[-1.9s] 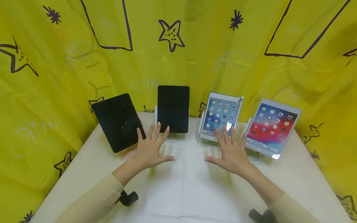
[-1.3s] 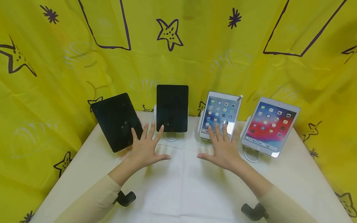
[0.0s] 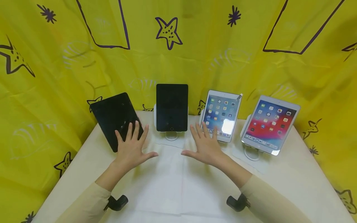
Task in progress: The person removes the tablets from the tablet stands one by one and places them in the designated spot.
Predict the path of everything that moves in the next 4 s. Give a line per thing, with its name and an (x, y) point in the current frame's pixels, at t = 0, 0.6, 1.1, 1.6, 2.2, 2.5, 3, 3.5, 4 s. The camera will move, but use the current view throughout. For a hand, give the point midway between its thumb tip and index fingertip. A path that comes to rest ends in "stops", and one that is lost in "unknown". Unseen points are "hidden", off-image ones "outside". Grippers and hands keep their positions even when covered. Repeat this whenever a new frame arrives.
right hand: (189, 139) (182, 132) (172, 130) unknown

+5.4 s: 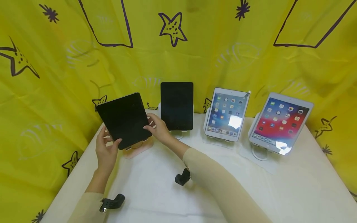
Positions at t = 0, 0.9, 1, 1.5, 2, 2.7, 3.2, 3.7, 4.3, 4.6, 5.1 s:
black tablet: (124, 121) (131, 119) (132, 120) (145, 128) (154, 139) (162, 154) (163, 164) (159, 171) (153, 174) (150, 174) (144, 174)
left hand: (115, 134) (119, 131) (121, 132) (130, 135) (139, 143) (148, 155) (150, 164) (147, 171) (141, 173) (138, 173) (134, 174)
right hand: (146, 122) (156, 123) (158, 124) (167, 133) (174, 146) (180, 159) (182, 169) (178, 177) (171, 179) (168, 178) (164, 176)

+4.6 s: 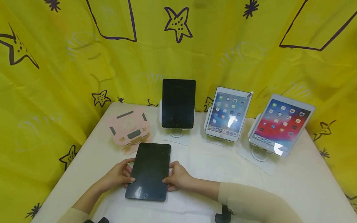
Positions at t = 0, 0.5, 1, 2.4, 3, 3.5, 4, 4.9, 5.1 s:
left hand: (137, 170) (133, 170) (133, 169) (145, 138) (157, 130) (163, 117) (165, 108) (168, 105) (168, 106)
right hand: (168, 175) (163, 174) (163, 174) (179, 141) (192, 124) (194, 117) (195, 108) stops

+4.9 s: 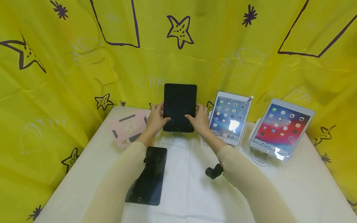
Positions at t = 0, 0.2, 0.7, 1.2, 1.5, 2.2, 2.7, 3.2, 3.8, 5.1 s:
black tablet: (180, 108) (179, 108) (180, 108) (181, 108) (182, 110) (185, 126) (185, 136) (187, 147) (187, 165) (185, 180)
left hand: (170, 109) (169, 109) (170, 110) (170, 109) (171, 112) (172, 127) (173, 136) (174, 147) (173, 163) (171, 177)
right hand: (194, 109) (194, 110) (194, 111) (196, 111) (197, 113) (201, 129) (203, 138) (206, 151) (207, 167) (204, 182)

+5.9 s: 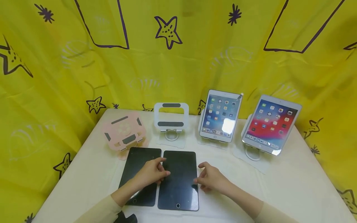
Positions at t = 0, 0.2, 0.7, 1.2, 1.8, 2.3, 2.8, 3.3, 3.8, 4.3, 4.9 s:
white tablet with blue screen: (221, 116) (221, 116) (221, 116) (221, 116) (221, 116) (221, 116) (221, 116) (222, 116) (222, 117) (224, 116) (225, 125)
left hand: (171, 167) (175, 162) (186, 151) (195, 138) (202, 123) (206, 118) (209, 117) (209, 116) (209, 116) (211, 116) (211, 125)
right hand: (199, 175) (201, 168) (211, 154) (223, 140) (234, 129) (235, 121) (236, 118) (237, 120) (238, 122) (241, 121) (244, 128)

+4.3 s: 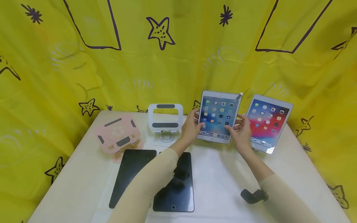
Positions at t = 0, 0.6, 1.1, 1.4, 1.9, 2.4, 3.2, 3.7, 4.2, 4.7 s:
white tablet with blue screen: (218, 116) (219, 125) (218, 138) (218, 148) (219, 162) (217, 176) (215, 181) stops
left hand: (205, 116) (205, 125) (204, 138) (205, 147) (206, 160) (202, 174) (200, 177) (203, 174) (211, 164) (221, 158)
right hand: (235, 120) (238, 127) (238, 140) (238, 148) (237, 161) (234, 174) (231, 180) (231, 181) (244, 165) (254, 159)

